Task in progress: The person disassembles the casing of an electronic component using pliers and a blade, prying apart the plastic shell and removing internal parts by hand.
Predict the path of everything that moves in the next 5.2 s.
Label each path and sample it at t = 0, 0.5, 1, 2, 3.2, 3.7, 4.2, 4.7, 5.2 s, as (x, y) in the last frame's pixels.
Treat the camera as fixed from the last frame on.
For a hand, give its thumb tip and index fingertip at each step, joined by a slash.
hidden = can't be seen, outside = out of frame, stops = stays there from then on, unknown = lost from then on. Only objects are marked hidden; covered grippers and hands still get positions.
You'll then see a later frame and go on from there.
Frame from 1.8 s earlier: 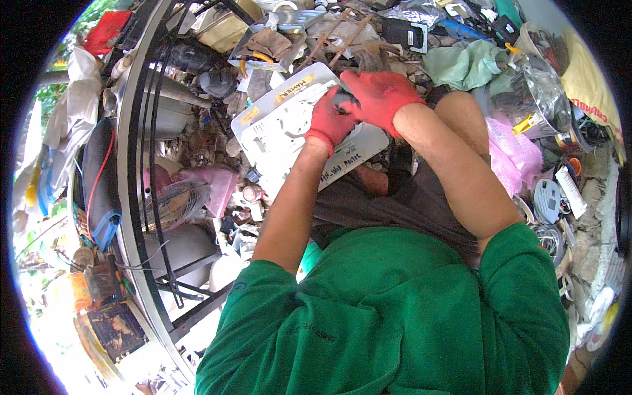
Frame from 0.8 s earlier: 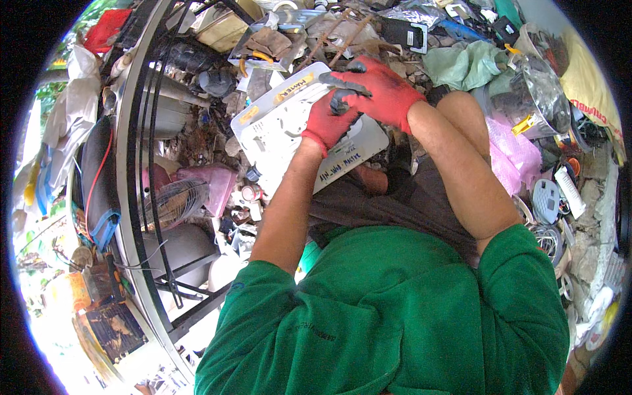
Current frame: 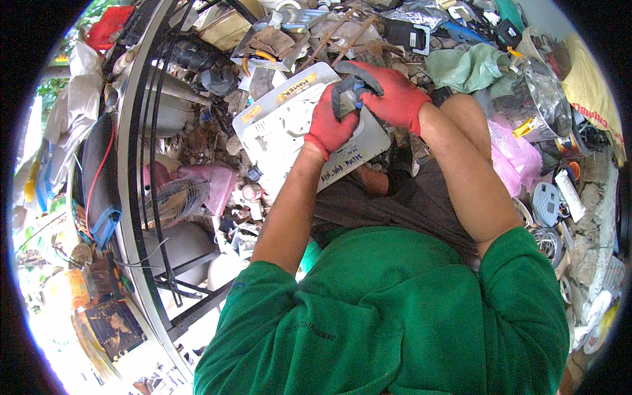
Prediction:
blue-handled screwdriver: (358, 93) (367, 87) (359, 83) (345, 116) (330, 121) (338, 117) (349, 110) (348, 114) (345, 117)
left hand: (354, 110)/(348, 88) (359, 124)/(346, 102) (307, 123)/(295, 111) (337, 158)/(324, 127) (335, 137)/(327, 113) (344, 148)/(327, 116) (347, 153)/(336, 142) (345, 145)/(335, 136) (329, 146)/(324, 129)
right hand: (362, 94)/(346, 62) (377, 79)/(367, 54) (379, 67)/(369, 49) (350, 107)/(334, 88) (340, 132)/(312, 99) (343, 121)/(319, 88) (351, 109)/(332, 74) (352, 115)/(331, 82) (350, 118)/(329, 87)

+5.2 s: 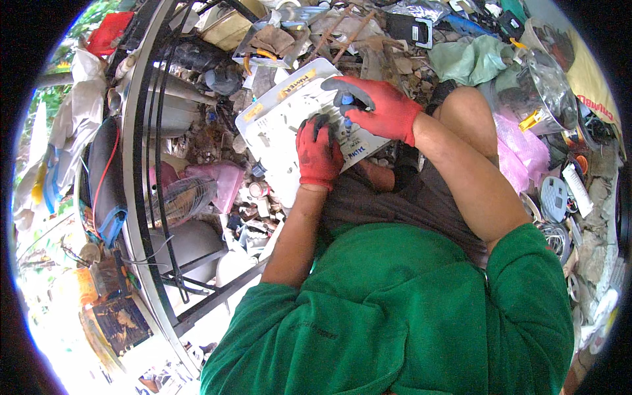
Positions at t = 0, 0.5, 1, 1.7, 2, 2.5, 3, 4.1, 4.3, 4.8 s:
blue-handled screwdriver: (347, 113) (345, 109) (345, 110) (358, 99) (358, 100) (362, 101) (337, 112) (261, 166) (261, 168) hidden
left hand: (333, 142)/(327, 125) (346, 146)/(332, 124) (350, 145)/(333, 124) (350, 138)/(340, 129) (346, 136)/(336, 124) (214, 181)/(224, 167) (280, 187)/(269, 181) (289, 179)/(257, 165) (288, 179)/(259, 164) (265, 182)/(261, 176)
right hand: (352, 113)/(330, 82) (348, 110)/(330, 79) (347, 109)/(330, 79) (360, 94)/(348, 62) (360, 92)/(349, 66) (367, 84)/(364, 61) (355, 96)/(343, 86) (266, 159)/(250, 141) (265, 163)/(248, 143) (256, 184)/(245, 177)

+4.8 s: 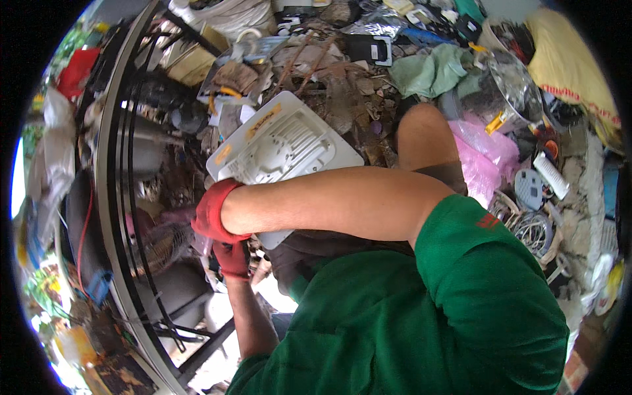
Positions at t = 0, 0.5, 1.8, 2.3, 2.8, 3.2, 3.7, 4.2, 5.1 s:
white ribbed electronic unit with grey plate: (283, 158) (283, 158) (283, 158) (278, 169) (276, 169) (276, 167) (275, 169) (276, 171) (273, 165)
blue-handled screwdriver: hidden hidden hidden hidden hidden (238, 216) (254, 180) (286, 102) (99, 322)
left hand: (239, 229)/(235, 223) (231, 225)/(216, 214) (250, 225)/(238, 213) (242, 217)/(233, 204) (243, 218)/(234, 206) (252, 224)/(236, 217) (252, 224)/(241, 216) (243, 174)/(235, 164) (255, 253)/(230, 239)
right hand: (232, 234)/(220, 228) (204, 220)/(200, 210) (229, 221)/(220, 216) (227, 232)/(209, 219) (229, 224)/(214, 211) (252, 209)/(232, 200) (278, 170)/(256, 161) (305, 95)/(297, 85) (121, 319)/(110, 320)

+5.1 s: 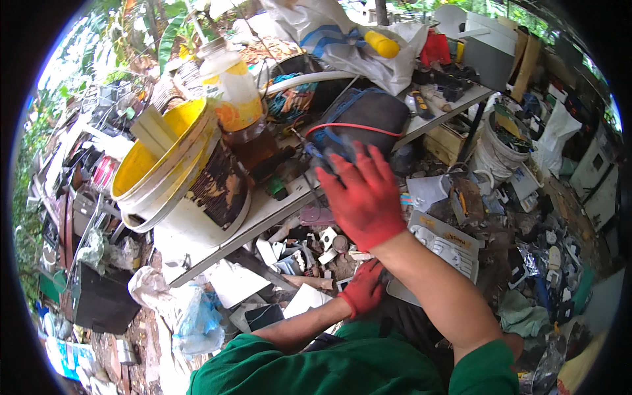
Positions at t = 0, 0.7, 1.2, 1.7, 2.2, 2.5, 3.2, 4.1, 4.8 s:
orange-handled pliers: (457, 199) (457, 199) (457, 199) (454, 188) (452, 291) (447, 302) (414, 305) (433, 293) (426, 299)
left hand: (381, 284)/(386, 260) (365, 286)/(371, 277) (434, 200)/(432, 199) (450, 177)/(453, 184) (429, 317)/(432, 316) (430, 338)/(429, 331) (398, 292)/(399, 247) (394, 261)/(398, 244) (399, 248)/(393, 249)
right hand: (331, 185)/(325, 169) (319, 220)/(306, 198) (500, 299)/(509, 288) (493, 285)/(503, 274) (451, 315)/(443, 304) (440, 324)/(441, 313) (422, 326)/(416, 320) (435, 321)/(440, 300) (426, 328)/(433, 305)

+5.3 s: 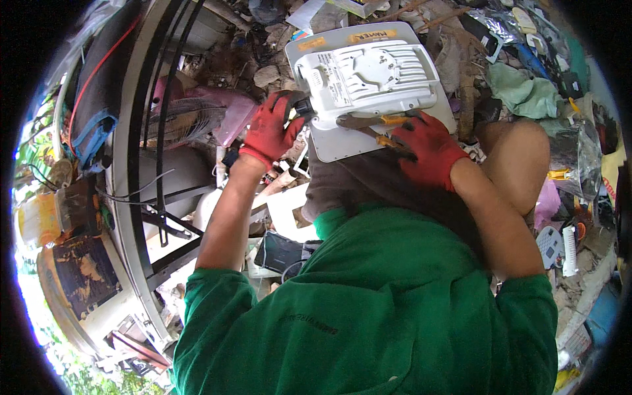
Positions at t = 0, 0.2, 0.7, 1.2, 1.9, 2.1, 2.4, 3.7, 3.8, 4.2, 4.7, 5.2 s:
orange-handled pliers: (376, 127) (375, 127) (375, 127) (377, 127) (381, 125) (381, 126) (378, 126) (379, 126) (377, 125) (388, 123) stops
left hand: (302, 120)/(292, 96) (300, 112)/(292, 95) (294, 90)/(289, 102) (294, 105)/(292, 98) (295, 92)/(288, 95) (301, 107)/(299, 99) (291, 98)/(289, 105) (295, 103)/(297, 102) (286, 101)/(292, 108) (302, 119)/(299, 108) (294, 113)/(288, 106) (296, 100)/(289, 99)
right hand: (406, 163)/(397, 131) (404, 163)/(396, 131) (403, 164)/(394, 129) (404, 162)/(395, 128) (409, 160)/(402, 127) (410, 161)/(404, 128) (409, 160)/(403, 128) (409, 160)/(403, 128) (408, 159)/(402, 128) (414, 158)/(409, 126) stops

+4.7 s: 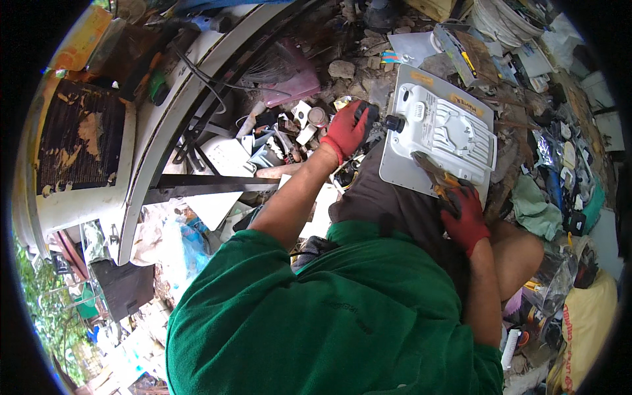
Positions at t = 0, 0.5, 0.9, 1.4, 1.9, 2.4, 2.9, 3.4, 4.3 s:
left hand: (373, 120)/(371, 110) (385, 112)/(377, 105) (388, 112)/(380, 110) (384, 115)/(378, 110) (385, 117)/(374, 116) (373, 113)/(366, 108) (389, 114)/(392, 104) (351, 145)/(346, 136) (393, 132)/(397, 115)

